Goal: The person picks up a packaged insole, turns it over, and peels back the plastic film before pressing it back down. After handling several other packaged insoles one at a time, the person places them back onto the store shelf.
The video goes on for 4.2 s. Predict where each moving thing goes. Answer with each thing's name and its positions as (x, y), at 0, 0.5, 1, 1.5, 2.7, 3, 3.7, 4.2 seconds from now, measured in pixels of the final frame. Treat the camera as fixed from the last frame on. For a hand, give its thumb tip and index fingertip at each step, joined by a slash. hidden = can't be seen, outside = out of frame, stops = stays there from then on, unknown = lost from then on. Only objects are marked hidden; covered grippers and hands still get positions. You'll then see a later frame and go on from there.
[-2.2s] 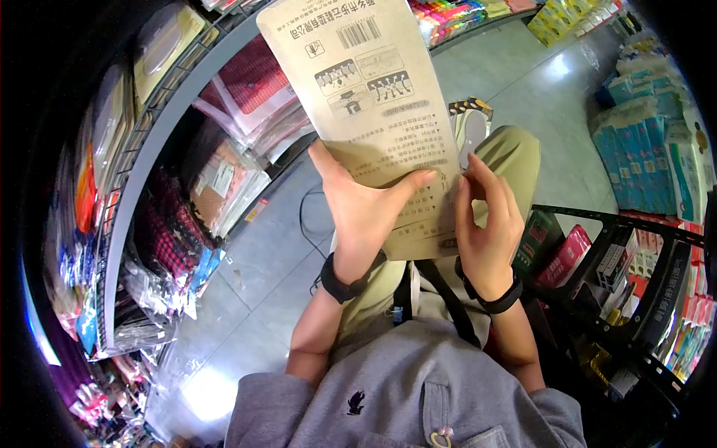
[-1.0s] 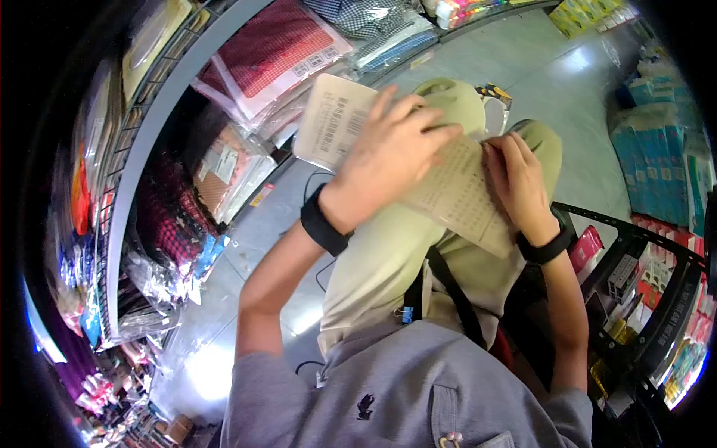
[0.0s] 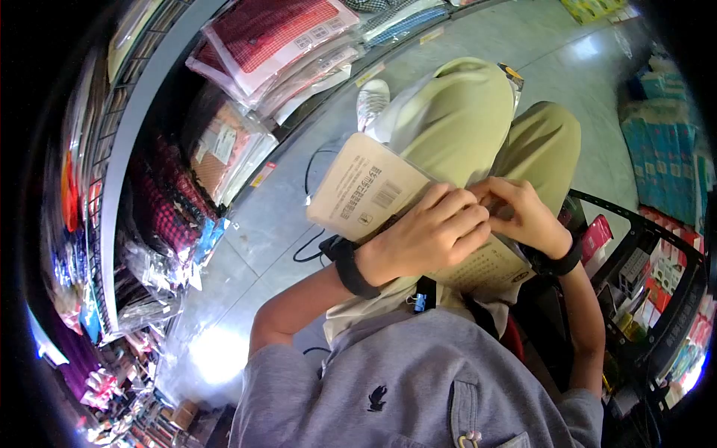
packaged grey insole on yellow card: (417, 220) (412, 220) (437, 225) (454, 221) (449, 236) (438, 208) (448, 207) (445, 225)
left hand: (469, 243)/(479, 226) (459, 239)/(470, 220) (414, 176)/(395, 148) (437, 198)/(442, 172) (425, 182)/(417, 154) (368, 152)/(351, 134) (389, 169)/(394, 162) (380, 188)/(387, 181)
right hand: (484, 218)/(475, 196) (475, 209)/(464, 189) (478, 211)/(461, 179) (463, 176)/(450, 153) (461, 207)/(469, 194) (486, 214)/(493, 203) (483, 186)/(482, 163) (460, 209)/(469, 182)

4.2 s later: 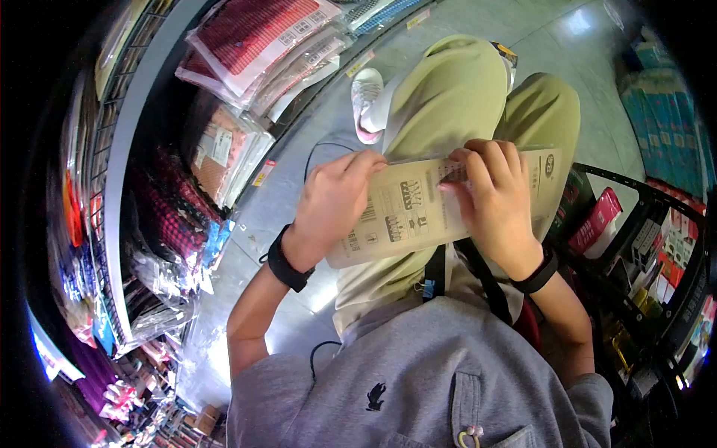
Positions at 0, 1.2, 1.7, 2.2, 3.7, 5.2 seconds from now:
packaged grey insole on yellow card: (443, 202) (453, 225) (456, 219) (457, 217) (475, 210) (450, 175)
left hand: (372, 170)/(378, 162) (403, 182)/(403, 180) (396, 190)/(400, 186) (392, 186)/(394, 182) (384, 255)/(375, 217) (383, 147)/(394, 130)
right hand: (457, 184)/(462, 154) (449, 207)/(455, 196) (452, 220)/(471, 184) (447, 221)/(465, 182) (484, 189)/(503, 176) (518, 82)/(541, 88)

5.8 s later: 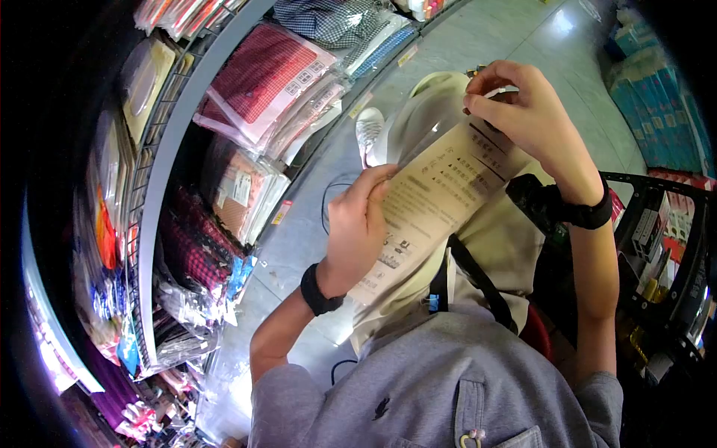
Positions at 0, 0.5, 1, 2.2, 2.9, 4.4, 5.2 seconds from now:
packaged grey insole on yellow card: (431, 202) (430, 202) (419, 203) (420, 203) (434, 202) (406, 77) (442, 58)
left hand: (381, 185)/(391, 169) (380, 186)/(395, 162) (387, 157)/(392, 149) (403, 164)/(407, 162) (435, 167)/(432, 154) (378, 47)/(386, 38) (465, 124)/(462, 97)
right hand: (471, 100)/(474, 94) (463, 97)/(457, 88) (436, 141)/(430, 122) (453, 162)/(464, 151) (480, 143)/(488, 139) (500, 171)/(490, 142) (525, 173)/(534, 156)

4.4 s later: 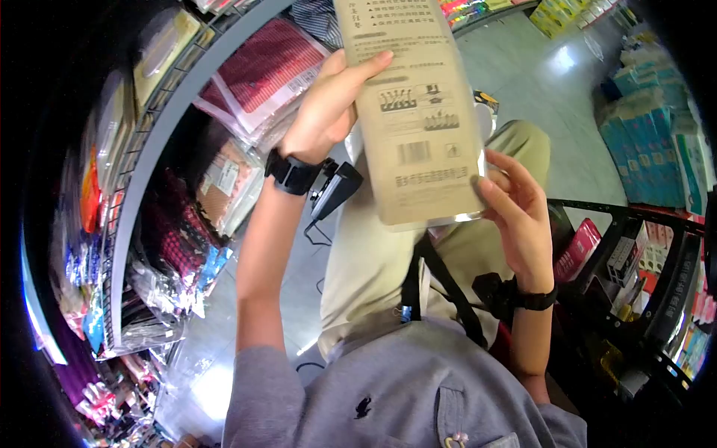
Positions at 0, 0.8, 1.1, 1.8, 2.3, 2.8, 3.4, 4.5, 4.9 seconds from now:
packaged grey insole on yellow card: (410, 84) (446, 72) (450, 78) (480, 95) (520, 139) (524, 143) (508, 75) (441, 68) (177, 106)
left hand: (390, 54)/(397, 47) (458, 133)/(458, 110) (465, 145)/(462, 110) (459, 203)/(461, 146) (441, 248)/(452, 205) (458, 242)/(466, 211) (485, 201)/(456, 117) (406, 196)/(387, 147) (217, 208)/(194, 173)
right hand: (486, 179)/(479, 154) (509, 185)/(519, 170) (498, 188)/(519, 178) (576, 134)/(564, 110) (588, 94)/(594, 62) (583, 96)/(595, 67) (543, 100)/(514, 86) (488, 121)/(482, 107) (305, 191)/(303, 157)

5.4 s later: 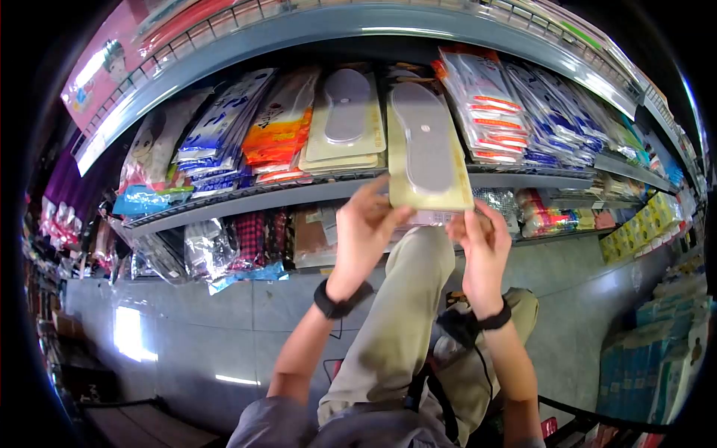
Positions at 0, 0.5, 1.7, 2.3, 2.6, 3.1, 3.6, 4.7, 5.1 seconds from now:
packaged grey insole on yellow card: (426, 140) (437, 115) hidden hidden hidden hidden hidden hidden hidden
packaged grey insole on yellow card: hidden hidden (468, 330) (474, 324) (476, 314) (527, 293) (583, 297) (502, 308) (477, 328)
left hand: (405, 210)/(392, 179) (422, 173)/(406, 144) (461, 323)/(450, 312) (467, 327)/(457, 328) (477, 321)/(465, 320) (523, 289)/(521, 286) (549, 333)/(567, 296) (463, 298)/(494, 314) (406, 289)/(450, 311)
right hand: (474, 214)/(476, 198) (450, 205)/(462, 158) (495, 346)/(498, 352) (470, 345)/(483, 349) (469, 332)/(481, 335) (509, 310)/(513, 310) (584, 318)/(578, 309) (515, 343)/(528, 330) (553, 313)/(560, 302)

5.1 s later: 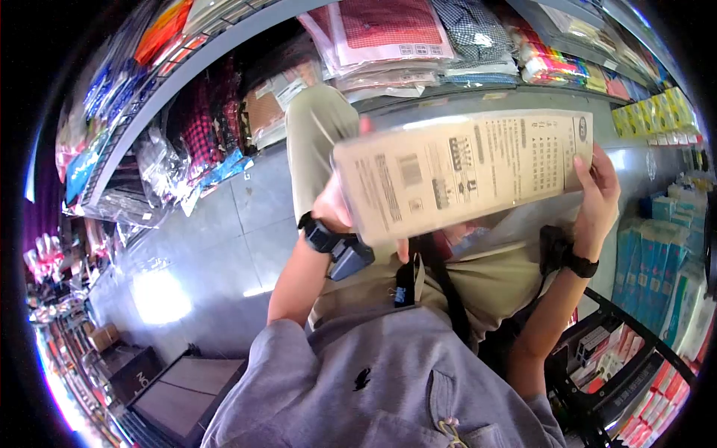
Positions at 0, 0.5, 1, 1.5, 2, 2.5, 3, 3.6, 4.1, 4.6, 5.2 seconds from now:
packaged grey insole on yellow card: (476, 170) (456, 145) (441, 144) (451, 155) (425, 167) (425, 187) (431, 182) (459, 197) (454, 200) (419, 152) (440, 145)
left hand: (355, 121)/(429, 143) (354, 151)/(331, 120) (354, 162)/(318, 122) (345, 166)/(322, 122) (285, 140)/(308, 118) (309, 221)/(329, 171) (296, 181)/(293, 173) (315, 219)/(326, 177) (321, 216)/(325, 182) (332, 192)/(327, 174) (407, 226)/(402, 187)
right hand: (581, 159)/(588, 146) (574, 169)/(574, 158) (560, 172)/(558, 156) (566, 189)/(571, 180) (545, 216)/(547, 223) (530, 191)/(526, 173) (570, 208)/(578, 186) (614, 232)/(622, 205) (626, 241)/(637, 213) (587, 207)/(565, 178) (430, 224)/(477, 171)

